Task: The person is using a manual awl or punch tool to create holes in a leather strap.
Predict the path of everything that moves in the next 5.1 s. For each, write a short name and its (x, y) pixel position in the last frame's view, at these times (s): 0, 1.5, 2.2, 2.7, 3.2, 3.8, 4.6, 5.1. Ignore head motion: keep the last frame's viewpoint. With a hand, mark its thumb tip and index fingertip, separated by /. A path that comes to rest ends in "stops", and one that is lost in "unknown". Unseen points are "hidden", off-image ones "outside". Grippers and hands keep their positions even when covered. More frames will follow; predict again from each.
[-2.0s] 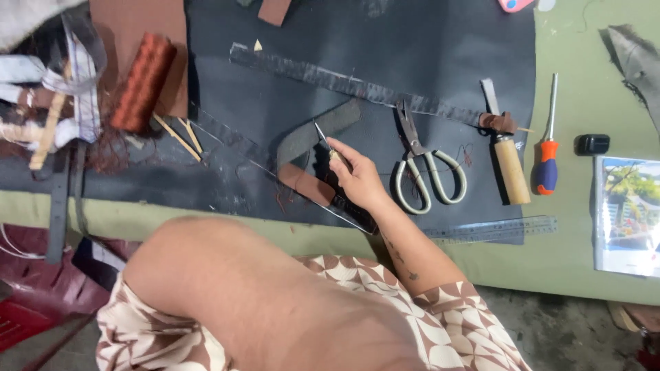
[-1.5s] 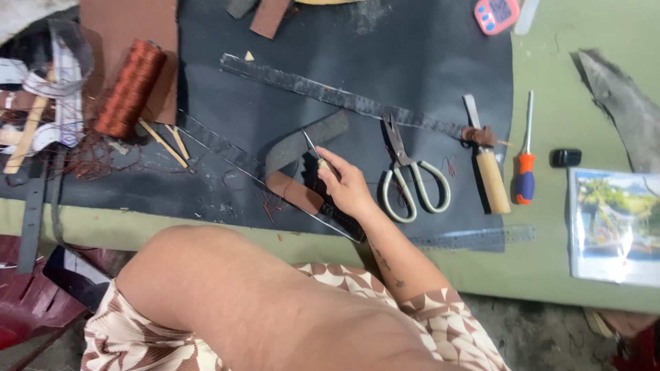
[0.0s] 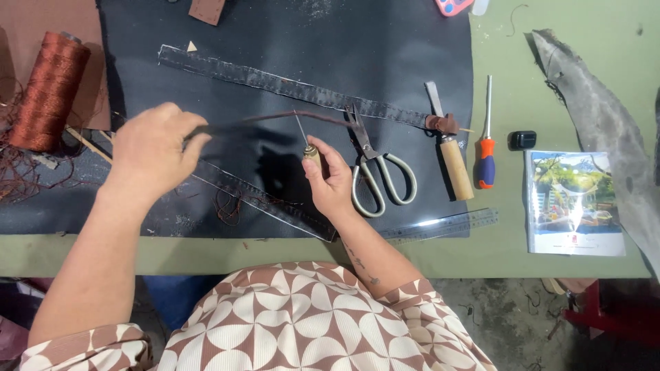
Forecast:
wooden-handled awl: (310, 151) (291, 156) (300, 160) (296, 161) (301, 150) stops
brown and grey leather strap: (258, 117) (266, 125) (290, 126) (289, 131) (281, 135) (281, 137) (277, 152) (267, 154)
left hand: (201, 139)/(200, 128) (262, 128)/(269, 112) (290, 127)/(285, 130) (286, 130)/(286, 132) (287, 142)/(266, 107) (281, 136)/(289, 133) (271, 97)/(274, 104) (62, 89)/(69, 89)
right hand: (307, 160)/(310, 139) (290, 168)/(291, 144) (300, 162)/(293, 141) (298, 166)/(293, 144) (303, 155)/(297, 132) (306, 157)/(303, 141) (304, 157)/(304, 138) (302, 157)/(301, 142)

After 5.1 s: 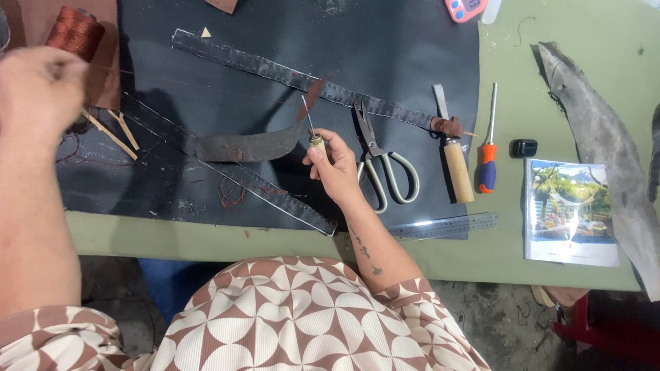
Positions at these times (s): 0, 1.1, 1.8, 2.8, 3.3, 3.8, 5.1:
brown and grey leather strap: (276, 143) (291, 117) (303, 107) (300, 102) (295, 111) (290, 107) (283, 115)
left hand: (78, 65)/(85, 65) (305, 114)/(300, 103) (303, 105)/(304, 107) (302, 100)/(304, 101) (296, 94)/(297, 105) (286, 96)/(287, 104) (283, 99)/(286, 105)
right hand: (312, 148)/(311, 134) (313, 147)/(314, 129) (316, 142)/(316, 127) (315, 138)/(314, 123) (314, 138)/(306, 119) (308, 144)/(307, 120) (308, 150)/(306, 125)

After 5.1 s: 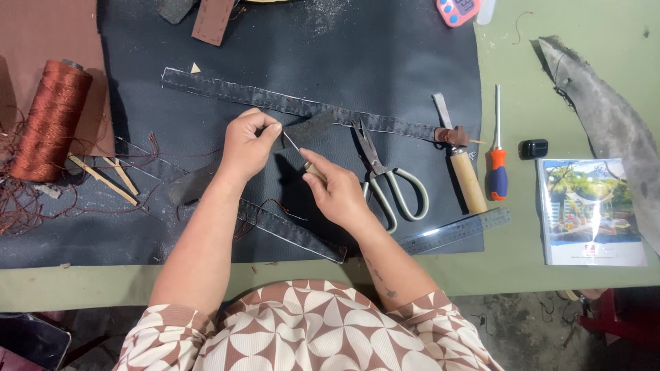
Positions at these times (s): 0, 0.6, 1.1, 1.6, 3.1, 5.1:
brown and grey leather strap: (278, 142) (270, 145) (276, 141) (283, 140) (288, 129) (299, 137)
left hand: (277, 126)/(281, 133) (278, 125)/(277, 130) (280, 122)/(283, 132) (282, 122)/(282, 132) (292, 129)/(298, 127) (291, 149)/(297, 142)
right hand: (307, 176)/(303, 151) (320, 172)/(300, 158) (313, 170)/(306, 152) (321, 172)/(302, 163) (318, 160)/(313, 151) (390, 167)/(395, 144)

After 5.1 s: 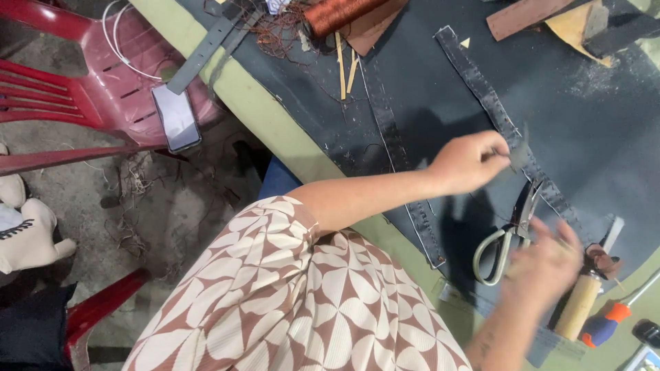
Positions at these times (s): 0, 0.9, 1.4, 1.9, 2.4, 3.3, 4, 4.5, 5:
wooden-handled awl: hidden (559, 242) (564, 239) (562, 252) (566, 250) (547, 232) (540, 230) (543, 227) (543, 210)
brown and grey leather strap: (518, 157) (507, 221) (509, 222) (511, 228) (510, 230) (504, 215) (509, 212) (507, 211) (510, 198)
black smartphone: (176, 116) (186, 109) (192, 116) (79, 11) outside (206, 114) (213, 121) (221, 131) (221, 131)
left hand: (503, 160)/(506, 158) (184, 102)/(140, 115) (201, 117)/(148, 113) (112, 43)/(34, 33) (128, 18)/outside (198, 116)/(150, 114) (196, 103)/(153, 103) (184, 77)/(130, 90) unknown
right hand: (550, 239)/(566, 227) (549, 231)/(571, 231) (550, 225)/(566, 224) (555, 236)/(576, 239) (553, 238)/(564, 245) (522, 219)/(560, 216) (514, 217)/(547, 212) (513, 216)/(548, 211) (511, 199)/(550, 190)

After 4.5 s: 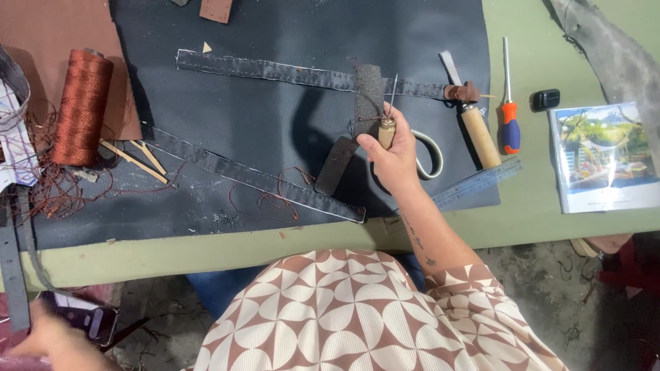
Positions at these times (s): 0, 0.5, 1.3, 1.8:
wooden-handled awl: (388, 124) (372, 115) (358, 122) (397, 95)
brown and grey leather strap: (357, 137) (345, 129) (351, 162) (345, 108)
right hand: (362, 137)/(380, 108) (345, 130)/(362, 96) (352, 138)/(336, 117) (382, 101)/(380, 82)

